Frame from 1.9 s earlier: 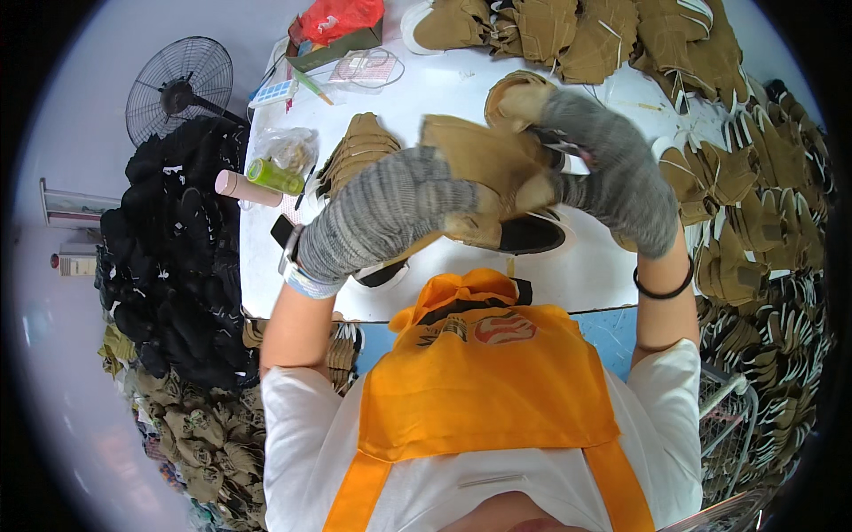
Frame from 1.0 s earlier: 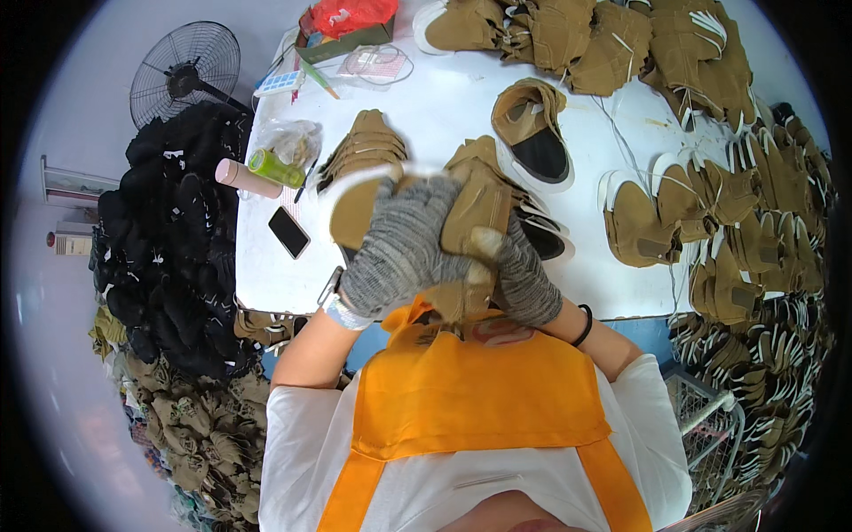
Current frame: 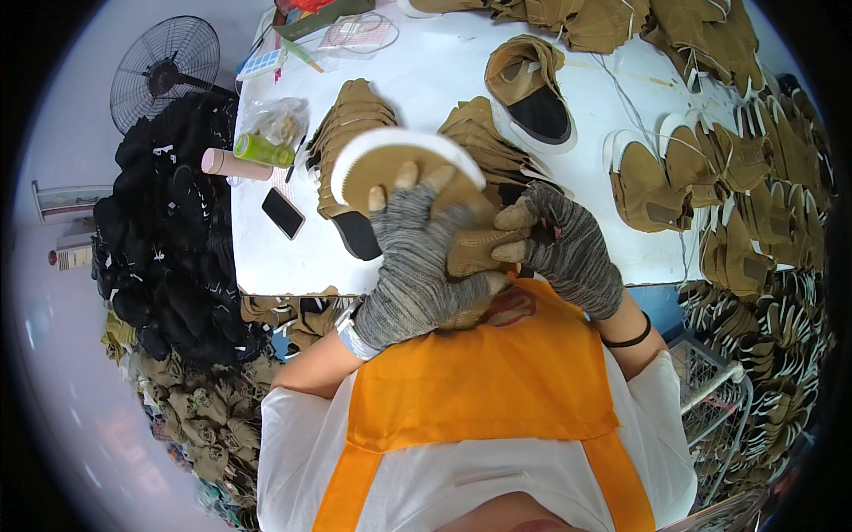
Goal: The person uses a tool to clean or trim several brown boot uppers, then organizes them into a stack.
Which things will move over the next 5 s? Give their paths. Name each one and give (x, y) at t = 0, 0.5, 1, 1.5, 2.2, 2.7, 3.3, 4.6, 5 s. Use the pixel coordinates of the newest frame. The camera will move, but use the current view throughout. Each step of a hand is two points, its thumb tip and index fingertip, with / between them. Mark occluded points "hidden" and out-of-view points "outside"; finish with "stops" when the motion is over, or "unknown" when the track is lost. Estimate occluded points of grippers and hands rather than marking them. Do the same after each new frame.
brown boot upper with white trim: (439, 213) (417, 213) (410, 199) (405, 182) (439, 245) (433, 233) (437, 234) (443, 225) (443, 223)
red-handled thread snips: (537, 191) (535, 170) (474, 181) (481, 179) (521, 150) (495, 224) (487, 226) hidden hidden
left hand: (497, 276)/(473, 206) (457, 229)/(438, 208) (443, 216)/(416, 191) (448, 214)/(417, 191) (474, 263)/(458, 226) (481, 260)/(447, 228) (478, 268)/(470, 229) (483, 245)/(474, 207) (482, 244)/(460, 216)
right hand: (497, 260)/(501, 221) (538, 178)/(521, 151) (488, 200)/(478, 140) (519, 212)/(496, 163) (536, 194)/(511, 148) (510, 248)/(488, 188) (508, 240)/(483, 199) (494, 227)/(463, 180) (495, 220)/(468, 177)

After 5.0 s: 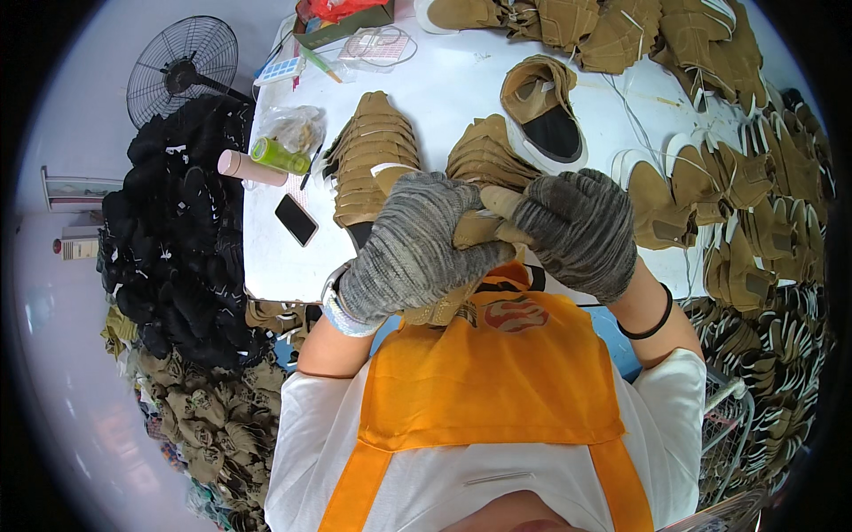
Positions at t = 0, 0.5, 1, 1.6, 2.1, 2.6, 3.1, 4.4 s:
brown boot upper with white trim: (466, 233) (471, 219) (461, 208) (453, 201) (414, 179) (482, 119) (488, 92) (515, 100)
large stack of brown boot uppers: (489, 158) (489, 158) (489, 158) (489, 158) (489, 158) (489, 158) (489, 158) (490, 190)
left hand: (502, 254)/(481, 227) (502, 235)/(475, 208) (512, 221)/(477, 192) (489, 206)/(461, 177) (385, 158)/(363, 113) (399, 94)/(432, 88) (439, 78)/(438, 75) (500, 237)/(501, 198)
right hand: (515, 231)/(493, 189) (515, 224)/(491, 179) (551, 188)/(557, 131) (624, 126)/(609, 95) (605, 210)/(609, 197) (549, 145)/(523, 133) (519, 138)/(524, 117) (524, 72)/(512, 75)

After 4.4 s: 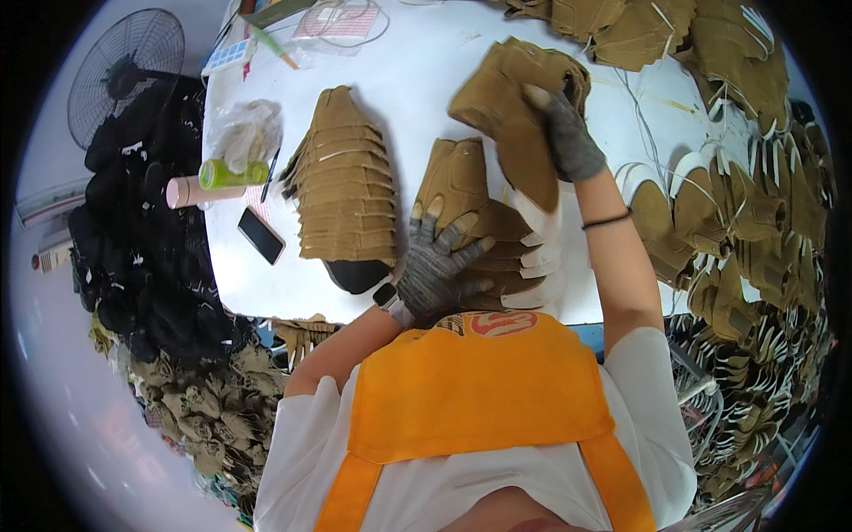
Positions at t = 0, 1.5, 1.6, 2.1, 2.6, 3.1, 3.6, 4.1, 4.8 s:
large stack of brown boot uppers: (477, 233) (490, 235) (490, 237) (501, 220) (496, 219) (491, 238) (501, 235) (506, 249) (505, 259)
small stack of brown boot uppers: (572, 82) (572, 82) (572, 82) (572, 82) (572, 82) (572, 82) (545, 108) (490, 123) (503, 154)
left hand: (485, 284)/(490, 242) (465, 148)/(460, 148) (461, 146)/(462, 153) (453, 201)/(459, 195) (476, 234)/(470, 195) (483, 148)/(473, 134) (489, 173)/(450, 147) (492, 180)/(436, 148) (475, 104)/(473, 121)
right hand: (535, 89)/(514, 80) (477, 172)/(463, 179) (491, 171)/(482, 166) (511, 140)/(497, 133) (500, 135)/(480, 136) (491, 167)/(477, 163) (560, 113)/(581, 89) (520, 171)/(505, 115) (520, 105)/(522, 106)

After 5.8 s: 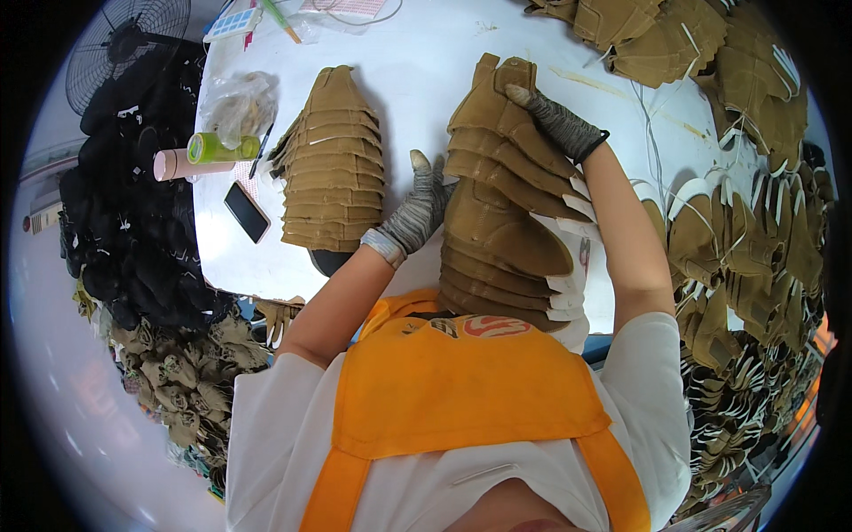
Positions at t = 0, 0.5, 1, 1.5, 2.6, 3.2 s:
large stack of brown boot uppers: (503, 263) (496, 270) (499, 278) (498, 284) (490, 249) (504, 236)
small stack of brown boot uppers: (509, 136) (490, 162) (493, 180) (493, 196) (473, 170) (475, 170)
left hand: (416, 155)/(465, 163) (465, 108)/(472, 124) (461, 131)/(474, 156) (455, 169)/(468, 182) (460, 273)/(440, 215) (467, 233)/(454, 205)
right hand: (510, 93)/(511, 85) (494, 131)/(489, 115) (508, 140)/(494, 144) (519, 143)/(498, 156) (494, 149)/(516, 108) (475, 180)/(508, 106)

